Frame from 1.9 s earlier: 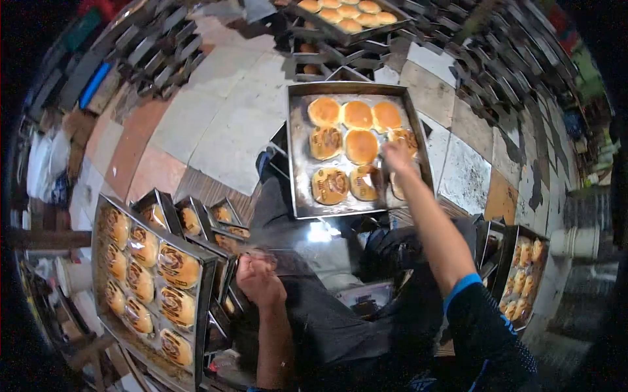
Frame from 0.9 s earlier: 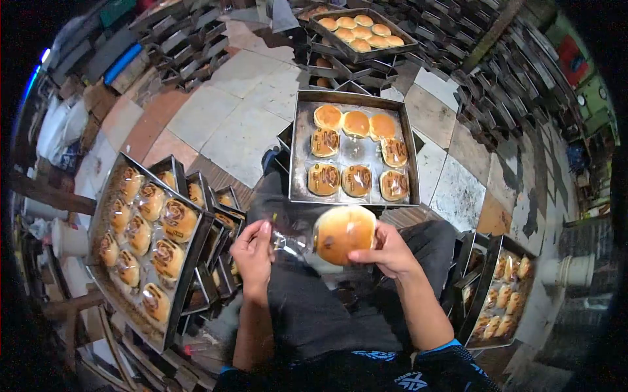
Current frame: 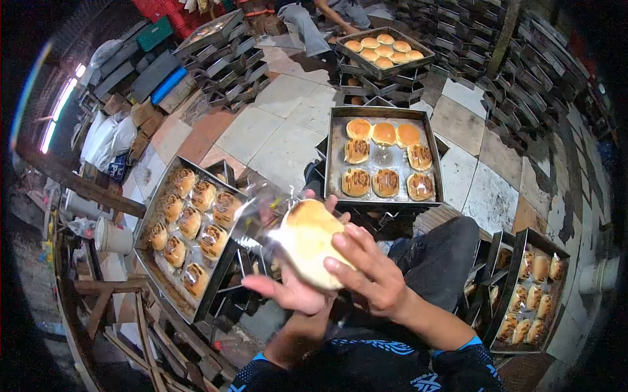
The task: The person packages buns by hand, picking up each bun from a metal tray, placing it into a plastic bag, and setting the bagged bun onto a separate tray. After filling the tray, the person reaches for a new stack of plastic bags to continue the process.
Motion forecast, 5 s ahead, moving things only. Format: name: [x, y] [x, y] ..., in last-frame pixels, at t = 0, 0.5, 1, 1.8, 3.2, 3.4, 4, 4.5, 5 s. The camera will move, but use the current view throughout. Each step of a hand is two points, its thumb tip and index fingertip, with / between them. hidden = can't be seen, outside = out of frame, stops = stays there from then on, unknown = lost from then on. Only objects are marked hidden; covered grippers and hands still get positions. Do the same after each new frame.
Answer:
round golden bun: [314, 243] [306, 240] [332, 217] [318, 255] [319, 265] [303, 251] [388, 155] stops
clear printed plastic bag: [285, 227] [311, 244] [333, 224] [319, 254] [320, 265] [305, 252] [388, 155] stops
clear printed plastic bag: hidden hidden hidden hidden hidden hidden hidden [384, 249] [322, 208]
left hand: [237, 277]/[269, 196] [244, 271]/[285, 179] [307, 213]/[333, 196] [288, 248]/[282, 248] [288, 268]/[286, 271] [273, 253]/[273, 257] [364, 239]/[359, 231] [369, 254]/[363, 250] [290, 199]/[291, 199]
right hand: [346, 278]/[329, 261] [338, 272]/[314, 257] [324, 279]/[325, 271] [350, 235]/[353, 227] [340, 255]/[343, 267] [333, 237]/[335, 232] [394, 175]/[398, 177] [411, 218]/[411, 214] [409, 138]/[410, 142]

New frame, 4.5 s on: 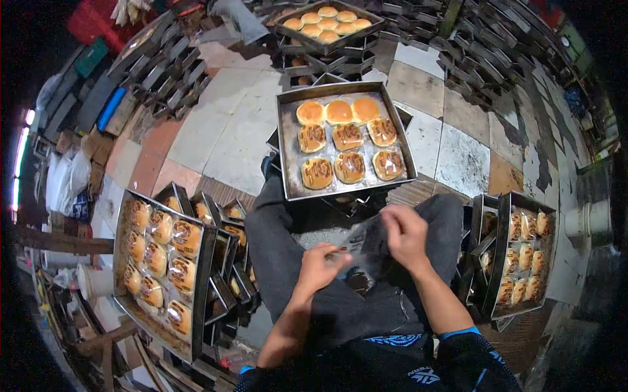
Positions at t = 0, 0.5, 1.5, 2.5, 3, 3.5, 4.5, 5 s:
round golden bun: [366, 109] [366, 109] [374, 110] [306, 248] [258, 234] [259, 233] [291, 244] [295, 278]
clear printed plastic bag: [363, 250] [296, 236] [321, 237] [297, 230] [265, 227] [267, 234] [296, 237] [298, 279]
left hand: [347, 255]/[339, 251] [248, 215]/[249, 214] [255, 202]/[258, 204] [242, 252]/[267, 212] [221, 269]/[248, 225] [223, 249]/[256, 223] [253, 247]/[251, 248] [263, 299]/[262, 300]
right hand: [388, 214]/[387, 209] [367, 114]/[369, 118] [378, 94]/[369, 99] [335, 283]/[313, 261] [334, 313]/[304, 305] [341, 315]/[339, 310] [278, 223]/[282, 223] [325, 253]/[333, 264]

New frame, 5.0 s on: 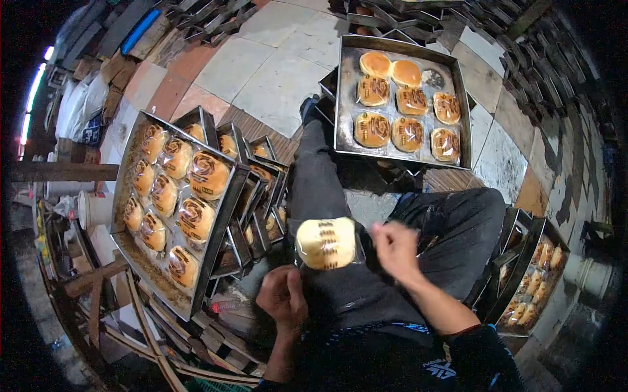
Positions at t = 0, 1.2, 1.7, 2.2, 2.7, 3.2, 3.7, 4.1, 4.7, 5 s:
round golden bun: [326, 243] [441, 75] stops
round golden bun: [406, 73] [406, 73] [406, 73] [408, 73] [409, 71] [438, 65] [416, 216] [392, 256] [297, 202] [337, 204]
clear printed plastic bag: [326, 243] [441, 75] stops
clear printed plastic bag: hidden [408, 244] [383, 156] [333, 88] [333, 118] [333, 138] [380, 211] [371, 243] [315, 242] [353, 253]
left hand: [295, 269]/[293, 269] [391, 234]/[381, 231] [317, 164]/[317, 164] [305, 146]/[306, 148] [303, 154]/[304, 155] [303, 150]/[305, 147] [317, 191]/[315, 187] [291, 237]/[351, 175] [240, 214]/[279, 159] [267, 203]/[322, 158]
right hand: [375, 227]/[379, 240] [408, 237]/[407, 232] [440, 144]/[434, 144] [414, 56]/[409, 63] [421, 58]/[411, 60] [454, 64]/[442, 58] [436, 224]/[415, 197] [397, 281]/[388, 270] [383, 303]/[370, 281] [395, 302]/[390, 293]

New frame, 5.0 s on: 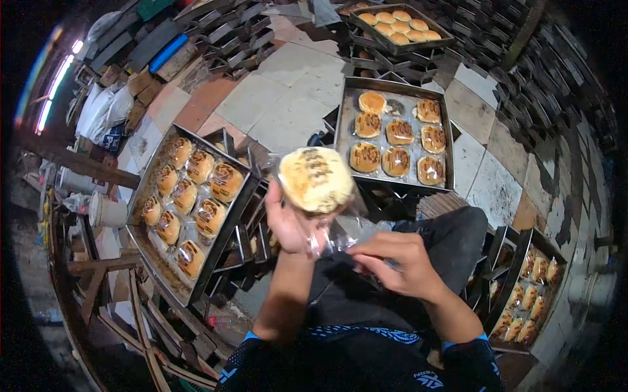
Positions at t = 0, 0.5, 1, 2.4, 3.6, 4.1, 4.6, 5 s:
round golden bun: [315, 179] [343, 186] [345, 243] [306, 234] [406, 106] stops
round golden bun: [371, 102] [371, 102] [371, 102] [371, 102] [371, 102] [371, 102] [370, 102] [367, 154]
clear printed plastic bag: [319, 196] [340, 196] [345, 238] [306, 236] [406, 106] stops
clear printed plastic bag: hidden hidden hidden hidden [382, 232] [325, 182] [335, 170] [330, 167]
left hand: [271, 183]/[311, 158] [309, 176]/[338, 166] [317, 217]/[330, 205] [271, 219]/[274, 225] [378, 237]/[370, 235] [296, 178]/[293, 178] [298, 164]/[301, 167] [299, 164]/[302, 165]
right hand: [361, 262]/[357, 254] [333, 263]/[334, 254] [365, 225]/[370, 217] [321, 229]/[314, 208] [404, 225]/[398, 216] [375, 107]/[369, 117] [377, 85]/[385, 94] [383, 158]/[379, 148]

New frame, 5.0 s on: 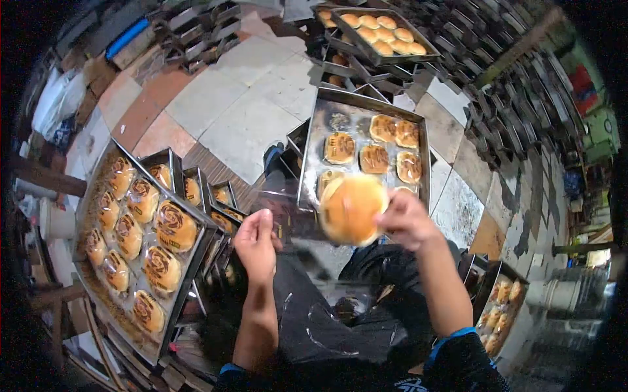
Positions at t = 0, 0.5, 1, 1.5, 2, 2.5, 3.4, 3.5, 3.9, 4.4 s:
round golden bun: [353, 209] [345, 321] [314, 287] [312, 287] [335, 336] [290, 282] [276, 303] [276, 292] [344, 139] [351, 115]
clear printed plastic bag: [304, 218] [332, 311] [315, 298] [322, 306] [336, 339] [289, 282] [276, 303] [276, 293] [345, 139] [350, 115]
left hand: [266, 213]/[268, 212] [264, 320]/[315, 250] [258, 303]/[309, 262] [276, 291]/[314, 267] [264, 338]/[267, 333] [259, 285]/[254, 279] [240, 305]/[242, 305] [238, 287]/[243, 289] [267, 269]/[265, 274] [271, 257]/[268, 267]
right hand: [376, 220]/[368, 200] [359, 354]/[353, 345] [358, 368]/[352, 362] [361, 329]/[369, 318] [386, 337]/[389, 330] [325, 279]/[330, 277] [302, 312]/[294, 295] [292, 299]/[285, 272] [366, 137]/[362, 142] [425, 211]/[423, 209]

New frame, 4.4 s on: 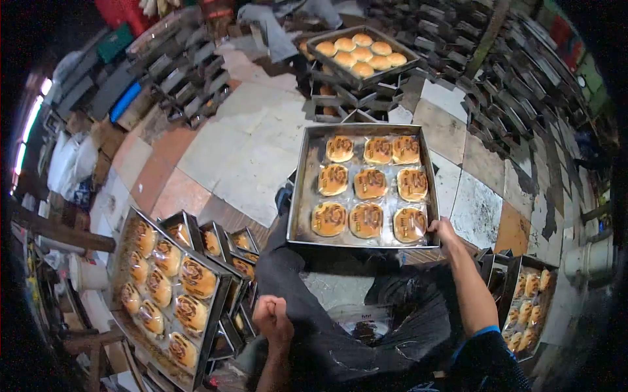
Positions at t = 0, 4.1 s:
round golden bun: [370, 183] [534, 324]
round golden bun: [406, 150] [557, 337]
round golden bun: [379, 150] [558, 321]
round golden bun: [339, 149] [557, 301]
clear printed plastic bag: [370, 183] [534, 324]
clear printed plastic bag: [406, 150] [557, 337]
clear printed plastic bag: [379, 150] [558, 321]
clear printed plastic bag: [339, 149] [557, 301]
square metal baking tray: [365, 186] [528, 319]
left hand: [279, 296]/[278, 304] [365, 240]/[362, 237]

